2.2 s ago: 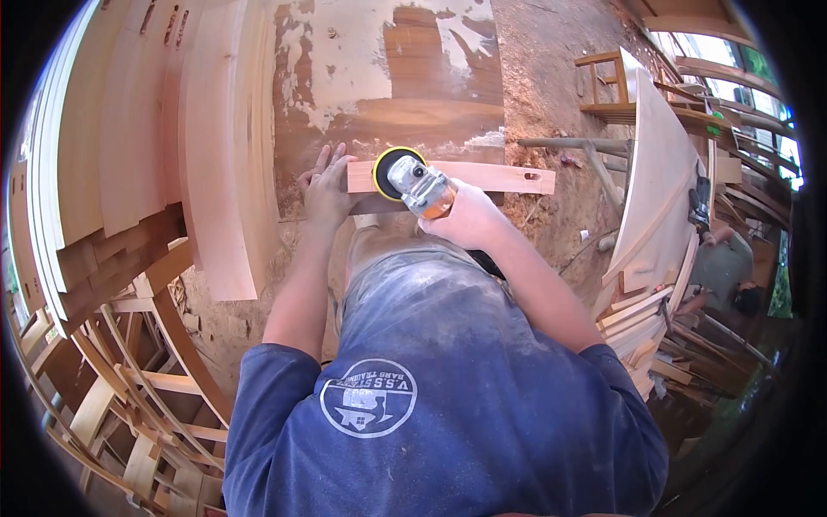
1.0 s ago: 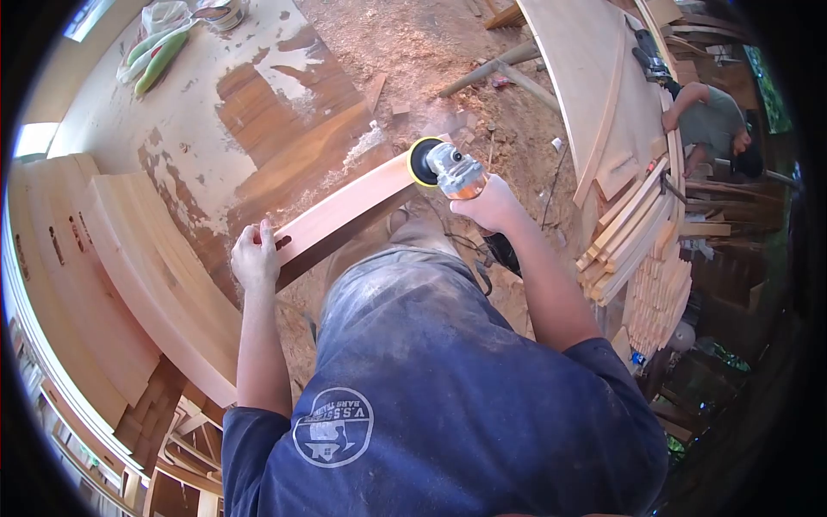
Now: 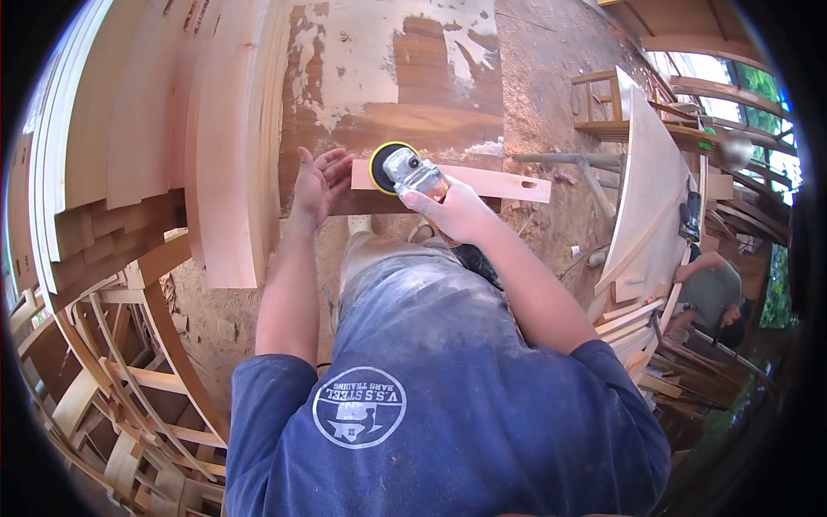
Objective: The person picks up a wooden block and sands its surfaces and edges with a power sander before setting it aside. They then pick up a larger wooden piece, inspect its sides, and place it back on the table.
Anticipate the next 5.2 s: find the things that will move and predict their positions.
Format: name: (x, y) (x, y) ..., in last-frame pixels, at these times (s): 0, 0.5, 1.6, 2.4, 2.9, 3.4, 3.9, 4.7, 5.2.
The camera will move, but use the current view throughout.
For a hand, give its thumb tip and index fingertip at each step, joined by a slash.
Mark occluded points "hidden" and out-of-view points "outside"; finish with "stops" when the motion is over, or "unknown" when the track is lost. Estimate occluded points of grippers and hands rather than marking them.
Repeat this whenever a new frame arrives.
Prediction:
orange power sander with yellow-rimmed disc: (421, 181) (472, 199) (571, 214) (478, 188) (403, 180) (541, 211) (556, 213) (545, 219) (467, 203)
slightly curved wooden block with two slots: (452, 181) (460, 184) (465, 187) (455, 183) (458, 182) (474, 184) (477, 184) (472, 190) (458, 189)
left hand: (297, 148)/(341, 152) (371, 142)/(362, 157) (392, 147)/(374, 161) (314, 132)/(344, 147) (301, 140)/(334, 141) (453, 197)/(448, 169) (458, 196)/(459, 172) (432, 206)/(446, 161) (369, 206)/(361, 154)
right hand: (403, 198)/(423, 188) (459, 211)/(466, 204) (565, 211)/(551, 222) (467, 199)/(470, 193) (383, 199)/(418, 194) (538, 217)/(525, 218) (556, 217)/(542, 225) (540, 227)/(536, 231) (460, 220)/(468, 211)

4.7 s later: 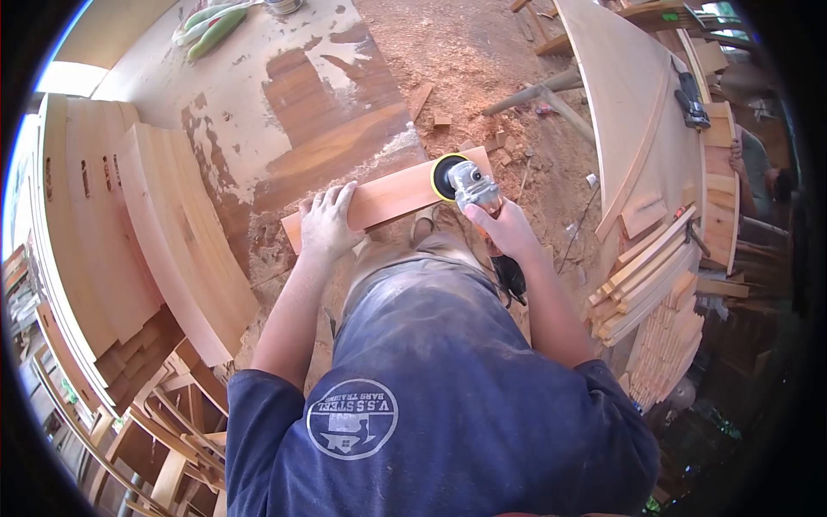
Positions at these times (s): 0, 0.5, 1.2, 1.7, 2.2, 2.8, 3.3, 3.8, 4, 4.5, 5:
orange power sander with yellow-rimmed disc: (477, 194) (374, 221) (319, 241) (331, 228) (460, 186) (462, 200) (326, 242) (397, 225) (468, 213) (512, 182) (425, 197)
slightly curved wooden block with two slots: (389, 198) (383, 199) (366, 202) (376, 201) (396, 197) (394, 197) (379, 200) (395, 197) (400, 195) (405, 195) (394, 199)
left hand: (355, 231)/(348, 184) (313, 249)/(284, 209) (312, 251)/(283, 212) (319, 263)/(283, 212) (299, 194)/(294, 210) (298, 195)/(294, 208) (249, 192)/(285, 200) (305, 193)/(299, 205) (310, 189)/(301, 204) (309, 190)/(301, 205) (300, 191)/(297, 205)
right hand: (466, 209)/(478, 208) (364, 246)/(388, 222) (309, 267)/(335, 242) (317, 256)/(353, 229) (444, 199)/(454, 197) (447, 213)/(458, 210) (310, 271)/(350, 246) (379, 246)/(408, 234) (451, 225)/(461, 224) (505, 188)/(507, 195) (413, 218)/(433, 205)

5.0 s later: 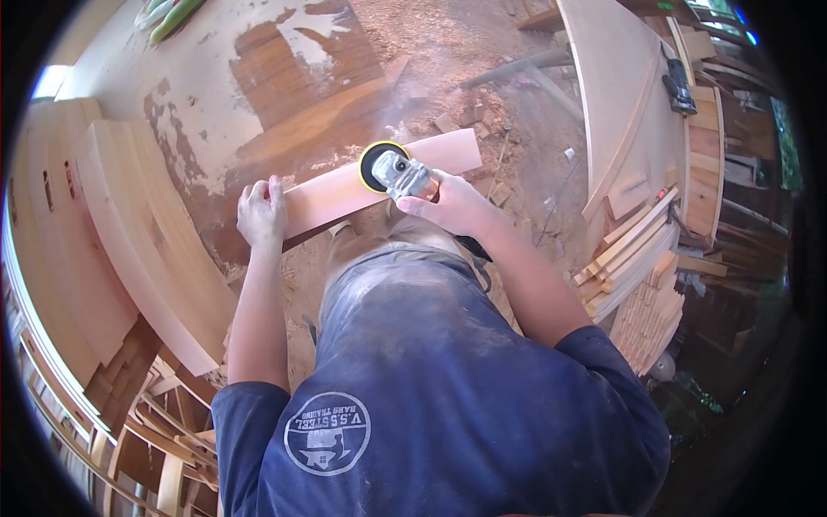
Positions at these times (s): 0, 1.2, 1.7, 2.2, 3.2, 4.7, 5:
orange power sander with yellow-rimmed disc: (412, 181) (424, 199) (392, 213) (457, 200) (496, 191) (309, 253) (393, 221)
left hand: (274, 178)/(271, 192) (279, 167)/(272, 172) (289, 198)/(279, 201) (352, 227)/(341, 178) (357, 207)/(350, 173) (293, 236)/(276, 214) (293, 237)/(279, 219)
right hand: (401, 205)/(419, 188) (408, 218)/(424, 202) (379, 243)/(414, 228) (444, 217)/(457, 212) (485, 212)/(485, 203) (299, 285)/(335, 246) (381, 250)/(407, 225)

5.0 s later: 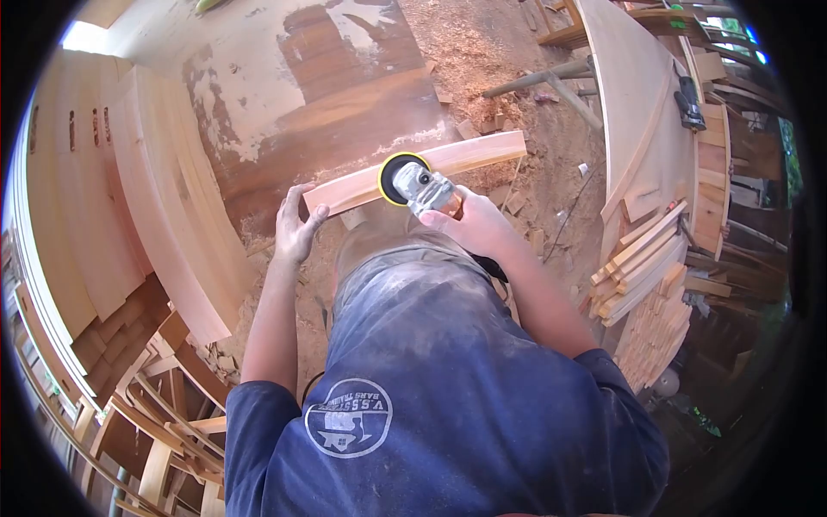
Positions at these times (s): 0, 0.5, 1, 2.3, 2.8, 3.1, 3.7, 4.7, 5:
orange power sander with yellow-rimmed disc: (433, 194) (536, 166) (503, 170) (471, 190) (548, 176) (523, 178) (511, 172) (565, 193) (519, 161)
slightly curved wooden block with two slots: (415, 168) (434, 164) (418, 168) (428, 171) (439, 167) (437, 168) (435, 167) (421, 136) (418, 143)
left hand: (330, 203)/(313, 188) (346, 162)/(328, 185) (295, 164)/(313, 184) (357, 166)/(336, 182) (356, 165)/(339, 179) (355, 165)/(337, 185) (355, 164)/(337, 181) (402, 169)/(419, 128) (385, 181)/(390, 131)
right hand: (422, 218)/(444, 202) (530, 174)/(527, 185) (498, 186)/(500, 183) (461, 208)/(473, 200) (541, 178)/(532, 189) (521, 184)/(516, 188) (505, 180)/(503, 186) (568, 195)/(550, 202) (520, 167)/(511, 170)

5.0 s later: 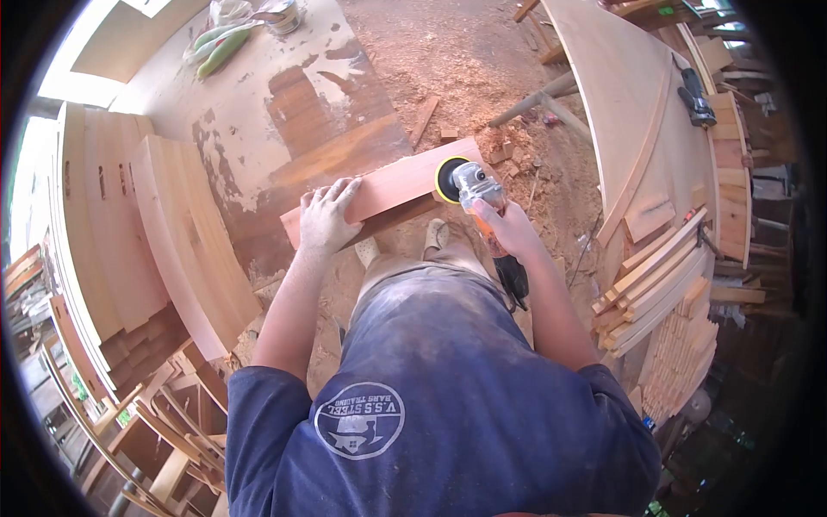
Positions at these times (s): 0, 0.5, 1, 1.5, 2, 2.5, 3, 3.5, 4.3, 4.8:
orange power sander with yellow-rimmed disc: (481, 195) (388, 199) (313, 228) (308, 225) (348, 202) (467, 171) (452, 193) (313, 242) (484, 188) (495, 159)
slightly curved wooden block with two slots: (384, 189) (375, 193) (363, 196) (364, 197) (365, 197) (379, 196) (390, 190) (369, 195) (395, 189) (394, 190)
left hand: (357, 226)/(357, 181) (311, 249)/(284, 211) (307, 247)/(286, 212) unknown
right hand: (475, 203)/(478, 205) (376, 219)/(400, 212) (302, 252)/(332, 232) (297, 250)/(326, 232) (332, 222)/(359, 210) (454, 181)/(466, 186) (440, 204)/(453, 203) (299, 266)/(340, 241) (473, 196)/(481, 203) (485, 165)/(493, 171)

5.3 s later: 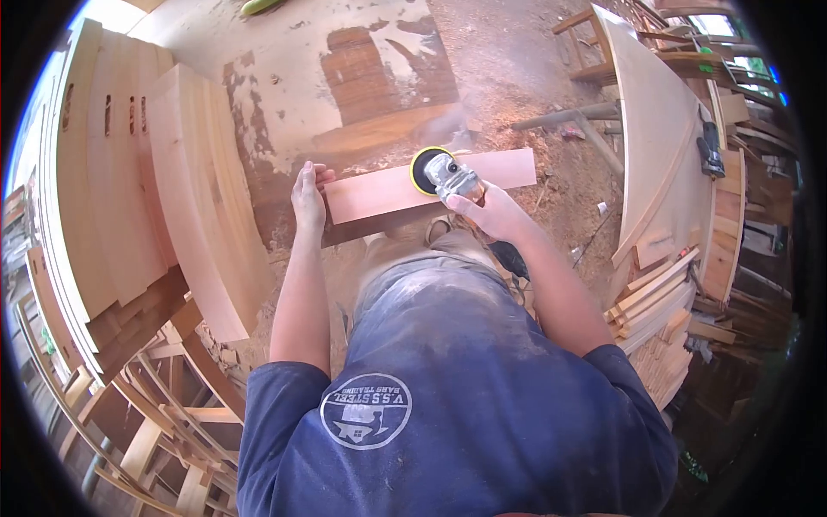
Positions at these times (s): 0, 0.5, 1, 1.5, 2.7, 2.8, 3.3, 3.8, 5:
orange power sander with yellow-rimmed disc: (459, 184) (354, 198) (500, 179) (536, 192) (381, 220) (364, 225) (412, 192) (533, 176) (592, 178)
slightly curved wooden block with two slots: (430, 182) (430, 180) (445, 182) (444, 180) (425, 184) (423, 185) (430, 181) (435, 184) (449, 187)
left hand: (308, 163)/(324, 171) (279, 163)/(311, 165) (363, 167)/(351, 175) (362, 166)/(349, 181) (291, 150)/(328, 158) (287, 149)/(325, 155) (331, 159)/(333, 173) (352, 167)/(346, 175) (551, 271)/(538, 255)
right hand: (446, 200)/(456, 196) (338, 224)/(378, 206) (488, 189)/(490, 190) (529, 198)/(523, 206) (369, 246)/(401, 223) (351, 248)/(389, 226) (397, 212)/(429, 200) (526, 183)/(524, 186) (571, 189)/(569, 181)

